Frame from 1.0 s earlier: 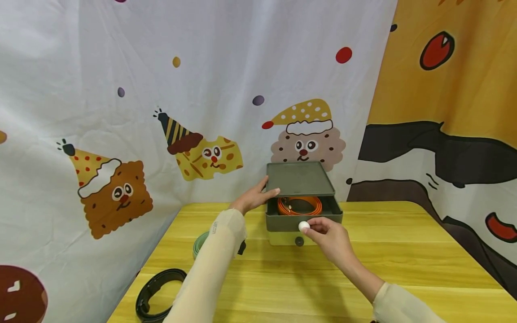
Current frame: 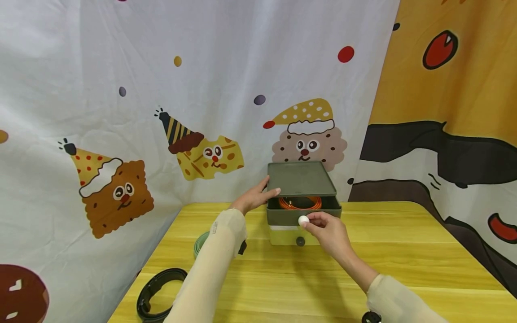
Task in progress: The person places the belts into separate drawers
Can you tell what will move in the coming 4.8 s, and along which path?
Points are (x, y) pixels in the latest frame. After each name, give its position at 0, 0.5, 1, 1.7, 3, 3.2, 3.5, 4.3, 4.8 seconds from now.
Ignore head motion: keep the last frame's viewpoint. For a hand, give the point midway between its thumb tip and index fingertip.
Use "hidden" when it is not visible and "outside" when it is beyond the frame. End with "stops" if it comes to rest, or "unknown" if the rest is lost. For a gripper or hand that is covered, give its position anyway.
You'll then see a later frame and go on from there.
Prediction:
dark green drawer with white knob: (304, 216) (303, 214) (303, 212) (303, 209) (302, 206) stops
right hand: (306, 223) (305, 219) (305, 217) (305, 213) (304, 210) stops

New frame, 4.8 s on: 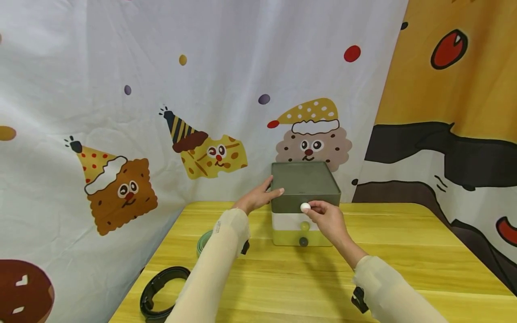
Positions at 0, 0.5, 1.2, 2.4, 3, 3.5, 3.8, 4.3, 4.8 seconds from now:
left hand: (279, 182) (279, 182) (279, 182) (277, 182) (267, 181) (264, 188) (267, 200) (286, 223) (298, 228)
right hand: (308, 209) (311, 206) (318, 194) (335, 179) stops

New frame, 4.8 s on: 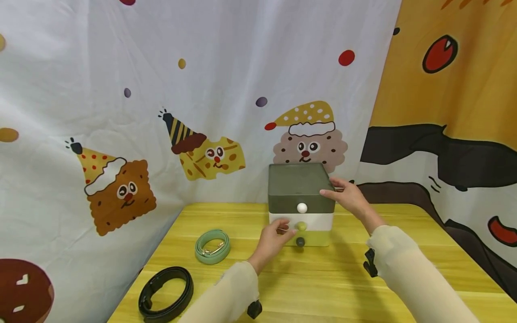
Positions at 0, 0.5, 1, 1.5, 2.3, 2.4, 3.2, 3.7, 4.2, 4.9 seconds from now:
left hand: (294, 228) (299, 227) (303, 227) (304, 228) (305, 228) (305, 227) (304, 230) (305, 232) (305, 235) (306, 240)

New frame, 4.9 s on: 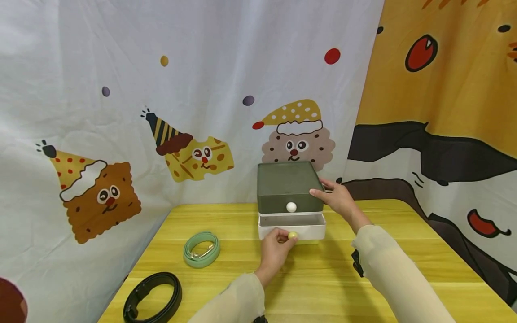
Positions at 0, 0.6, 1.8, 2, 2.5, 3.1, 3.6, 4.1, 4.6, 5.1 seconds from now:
white drawer with yellow-green knob: (292, 229) (293, 231) (294, 235) (294, 236) (294, 237) stops
left hand: (296, 239) (297, 243) (298, 250) (299, 251) (299, 254) (300, 259) (301, 260) (296, 258) (284, 253) (263, 227)

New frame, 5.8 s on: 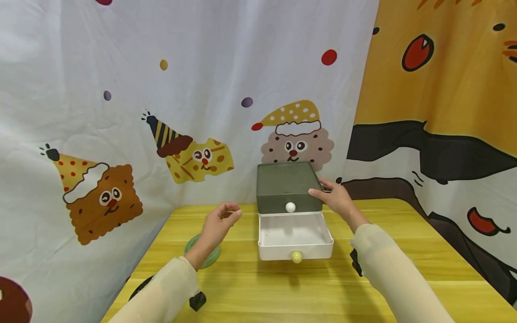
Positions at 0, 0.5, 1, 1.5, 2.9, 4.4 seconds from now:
left hand: (242, 211) (222, 208) (207, 213) (195, 224) (190, 245) (191, 258)

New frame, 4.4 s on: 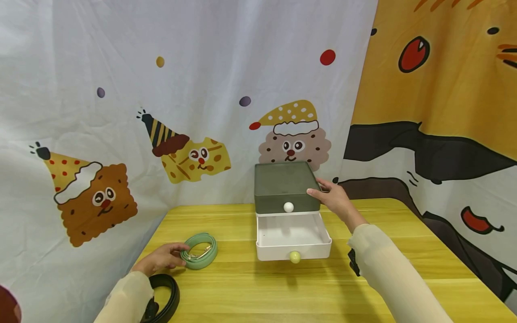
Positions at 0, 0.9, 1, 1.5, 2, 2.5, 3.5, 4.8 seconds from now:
coiled mint green belt: (199, 250) (199, 251) (200, 250) (201, 249) (207, 244) (214, 235) (232, 229) (257, 223)
left hand: (188, 259) (190, 262) (190, 263) (192, 261) (198, 254) (206, 246) (222, 240) (243, 234)

